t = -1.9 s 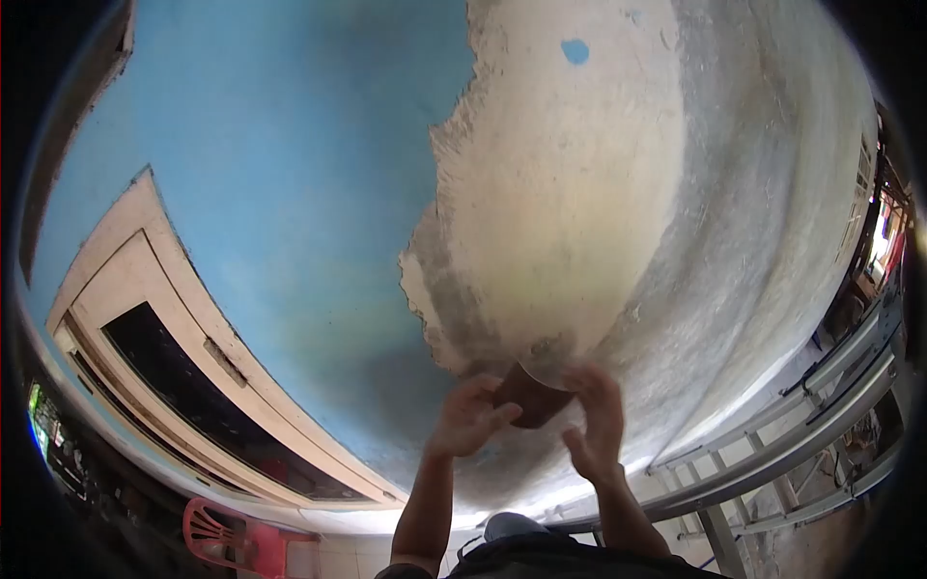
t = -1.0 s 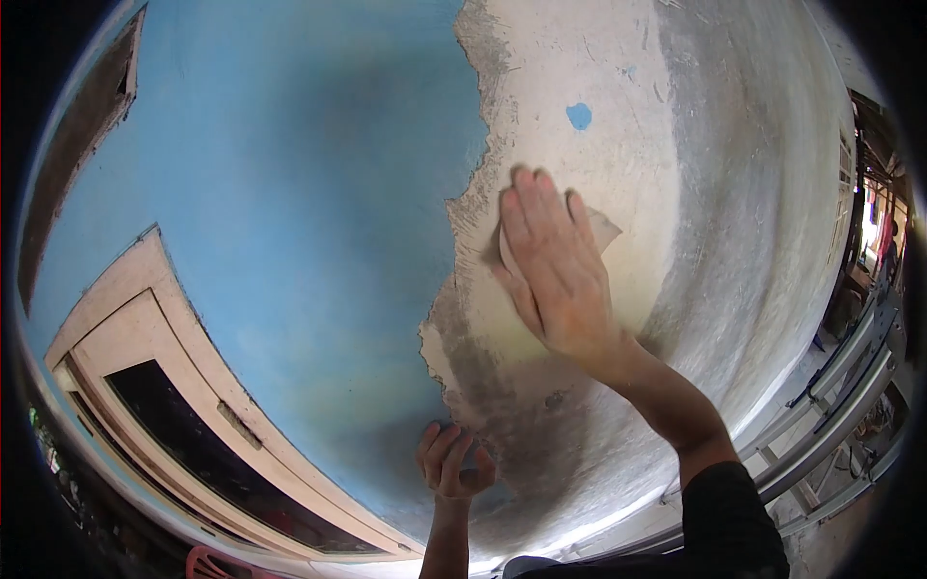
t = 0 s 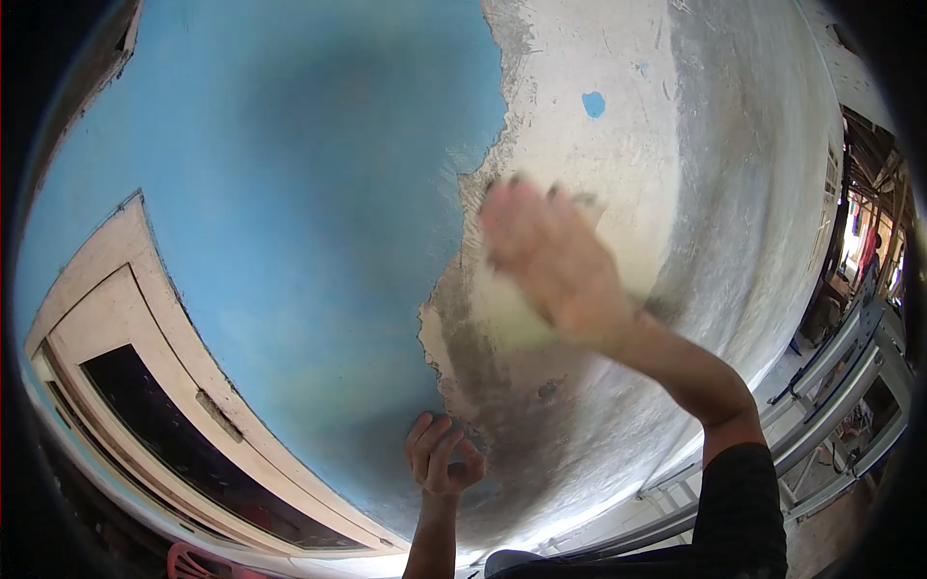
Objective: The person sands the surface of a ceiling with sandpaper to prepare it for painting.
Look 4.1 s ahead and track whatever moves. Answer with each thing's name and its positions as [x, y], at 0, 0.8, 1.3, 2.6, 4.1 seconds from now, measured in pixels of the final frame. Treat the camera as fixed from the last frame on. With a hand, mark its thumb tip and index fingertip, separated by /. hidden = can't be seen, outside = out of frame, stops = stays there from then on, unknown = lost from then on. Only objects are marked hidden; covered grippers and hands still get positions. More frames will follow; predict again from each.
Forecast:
sandpaper sheet: [542, 232] [562, 179] [563, 181] [515, 255] [646, 152]
left hand: [460, 438]/[455, 431] [452, 437]/[449, 432] [453, 437]/[447, 430] [455, 438]/[453, 432] [458, 416]/[447, 397]
right hand: [513, 251]/[492, 210] [522, 208]/[507, 169] [534, 203]/[516, 153] [502, 277]/[474, 246] [609, 171]/[625, 119]

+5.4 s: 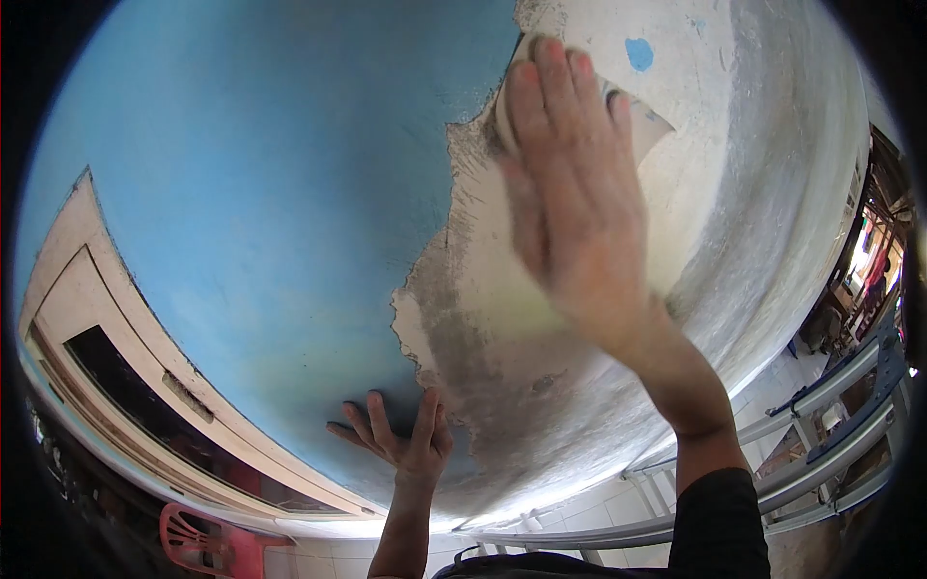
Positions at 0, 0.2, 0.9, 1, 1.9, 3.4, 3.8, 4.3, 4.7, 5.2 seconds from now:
sandpaper sheet: [582, 113] [537, 209] [520, 230] [527, 222] [554, 150] [552, 133] [533, 161] [526, 242] [557, 379] [497, 387]
left hand: [437, 409]/[433, 391] [438, 410]/[429, 391] [434, 409]/[430, 391] [434, 408]/[429, 389] [433, 406]/[431, 389] [435, 408]/[424, 386] [436, 407]/[427, 387] [432, 408]/[427, 389] [507, 440]/[464, 395] [510, 402]/[519, 371]
right hand: [534, 157]/[522, 84] [506, 253]/[479, 193] [489, 273]/[443, 221] [502, 263]/[461, 210] [507, 201]/[499, 117] [496, 175]/[503, 81] [477, 219]/[479, 129] [478, 287]/[474, 212] [570, 397]/[557, 366] [763, 533]/[794, 492]

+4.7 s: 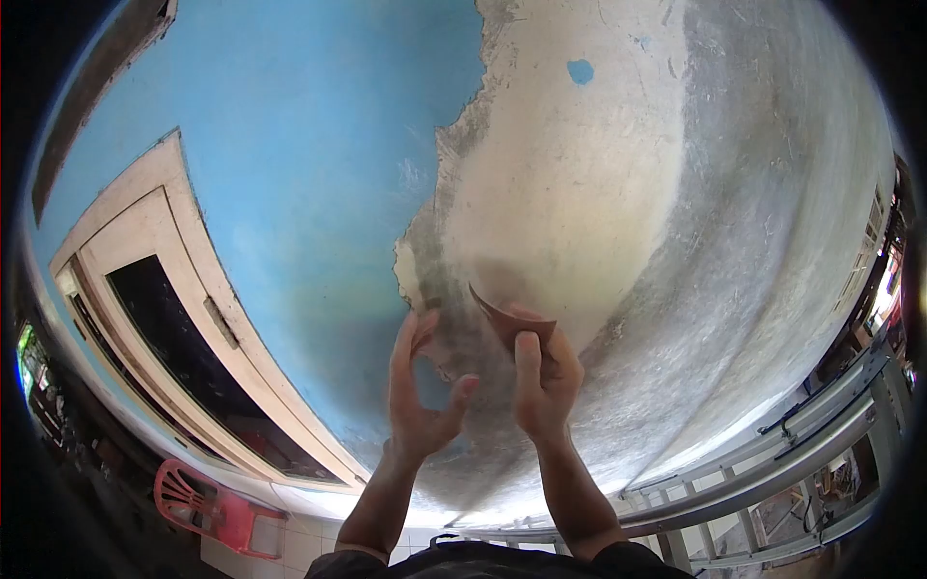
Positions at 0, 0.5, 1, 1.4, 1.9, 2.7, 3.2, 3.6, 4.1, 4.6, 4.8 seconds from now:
sandpaper sheet: [513, 323] [444, 290] [434, 231] [424, 236] [429, 225] [414, 204] [404, 235] [425, 172] [409, 180] [408, 200] [411, 158]
left hand: [469, 371]/[439, 327] [456, 309]/[457, 275] [448, 250]/[465, 204] [449, 252]/[459, 203] [448, 250]/[464, 199] [441, 231]/[450, 179] [436, 268]/[448, 216] [449, 210]/[465, 154] [432, 215]/[448, 155] [442, 229]/[443, 177] [455, 181]/[451, 122]
right hand: [522, 338]/[515, 313] [715, 519]/[753, 480] [746, 468]/[785, 472] [739, 467]/[778, 478] [753, 468]/[763, 466] [745, 461]/[765, 461] [739, 460]/[765, 467] [739, 465]/[763, 468] [732, 469]/[766, 483] [741, 461]/[767, 466] [738, 462]/[765, 467]

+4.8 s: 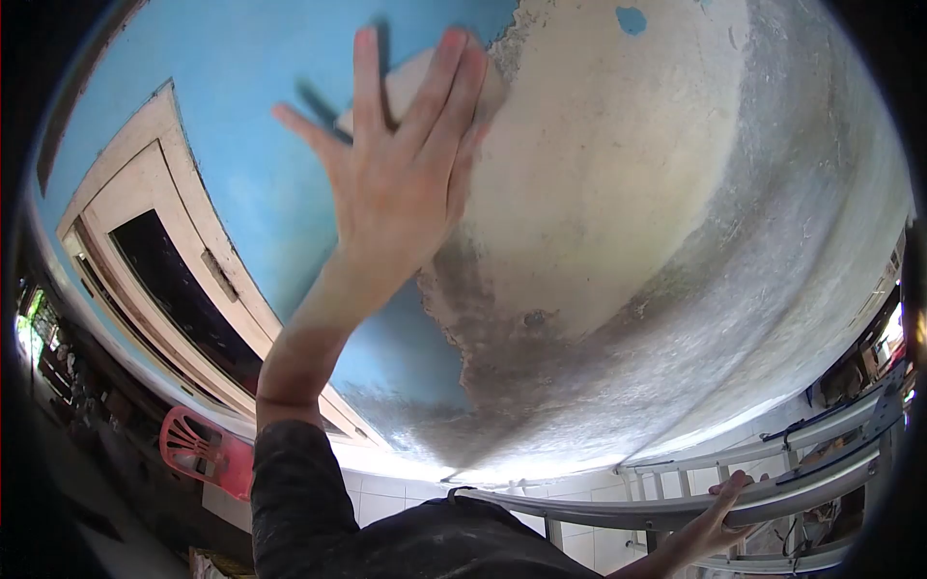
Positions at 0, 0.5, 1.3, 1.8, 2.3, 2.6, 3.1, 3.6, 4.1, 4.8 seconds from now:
sandpaper sheet: [423, 98] [450, 83] [476, 108] [463, 125] [426, 172] [428, 139] [430, 145] [427, 120] [448, 180] [472, 132]
left hand: [474, 128]/[474, 60] [484, 126]/[503, 60] [502, 155]/[525, 92] [490, 165]/[506, 98] [462, 185]/[459, 124] [463, 173]/[466, 109] [460, 172]/[464, 108] [456, 161]/[461, 94] [480, 191]/[487, 135] [499, 170]/[511, 107]

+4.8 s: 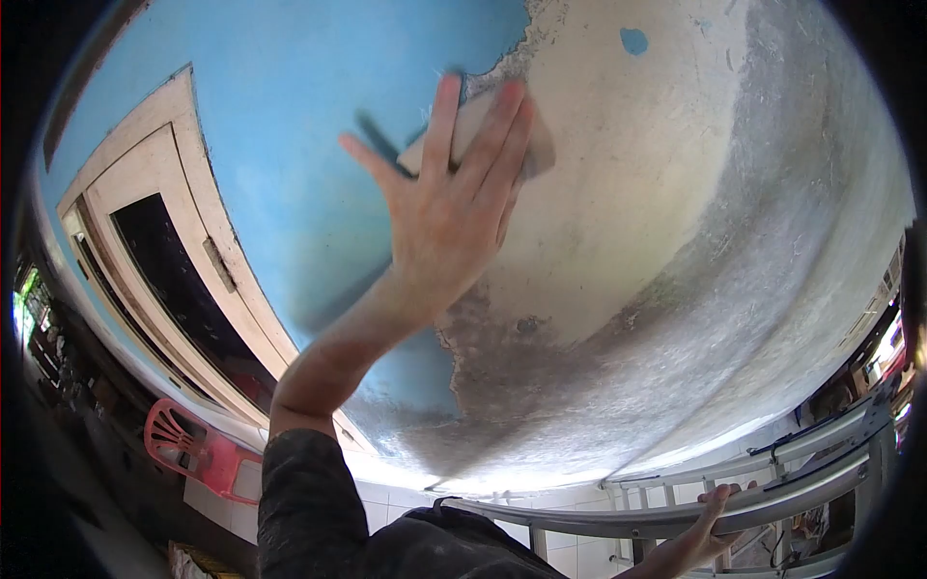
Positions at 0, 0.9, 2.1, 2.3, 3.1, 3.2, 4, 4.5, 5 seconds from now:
sandpaper sheet: [479, 139] [439, 222] [445, 225] [449, 219] [542, 391] [543, 404] [648, 341] [572, 366] [569, 364]
left hand: [503, 176]/[518, 117] [463, 254]/[471, 205] [474, 258]/[480, 208] [475, 243]/[482, 189] [540, 398]/[543, 380] [535, 398]/[543, 387] [385, 339]/[386, 329] [368, 329]/[374, 337] [372, 334]/[377, 337]
right hand: [717, 492]/[747, 504] [718, 489]/[746, 505] [729, 488]/[743, 488] [731, 488]/[739, 489] [683, 533]/[729, 514] [606, 489]/[642, 457] [661, 350]/[665, 344] [551, 353]/[581, 331] [557, 365]/[572, 343]

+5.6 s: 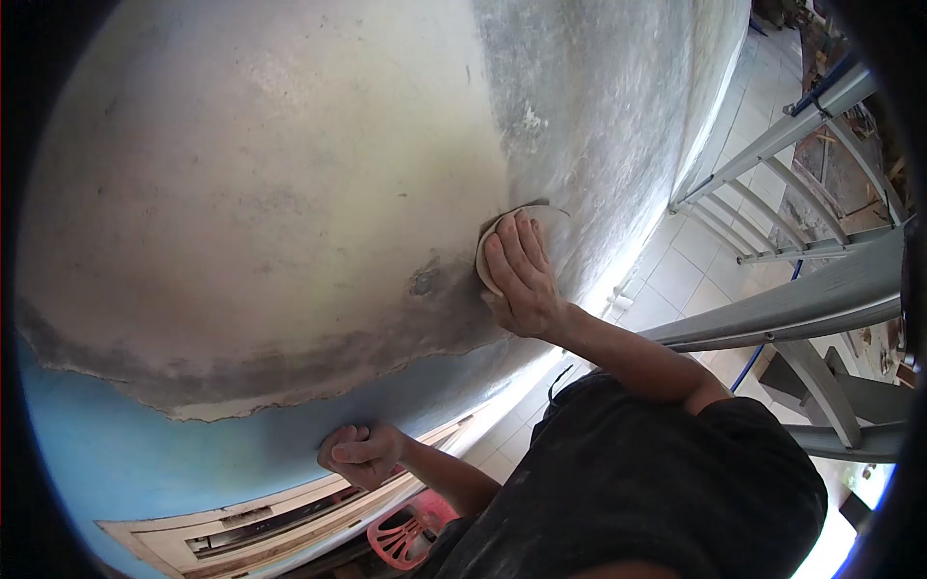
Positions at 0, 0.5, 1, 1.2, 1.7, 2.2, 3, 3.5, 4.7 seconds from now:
sandpaper sheet: [517, 246] [509, 244] [507, 237] [495, 216] [497, 258] [512, 252] [517, 250] [509, 234] [516, 253]
right hand: [480, 283]/[482, 231] [470, 312]/[482, 233] [463, 303]/[478, 217] [450, 298]/[472, 198] [460, 330]/[469, 254] [474, 291]/[470, 244] [477, 289]/[477, 243] [476, 283]/[469, 239] [481, 295]/[480, 251]

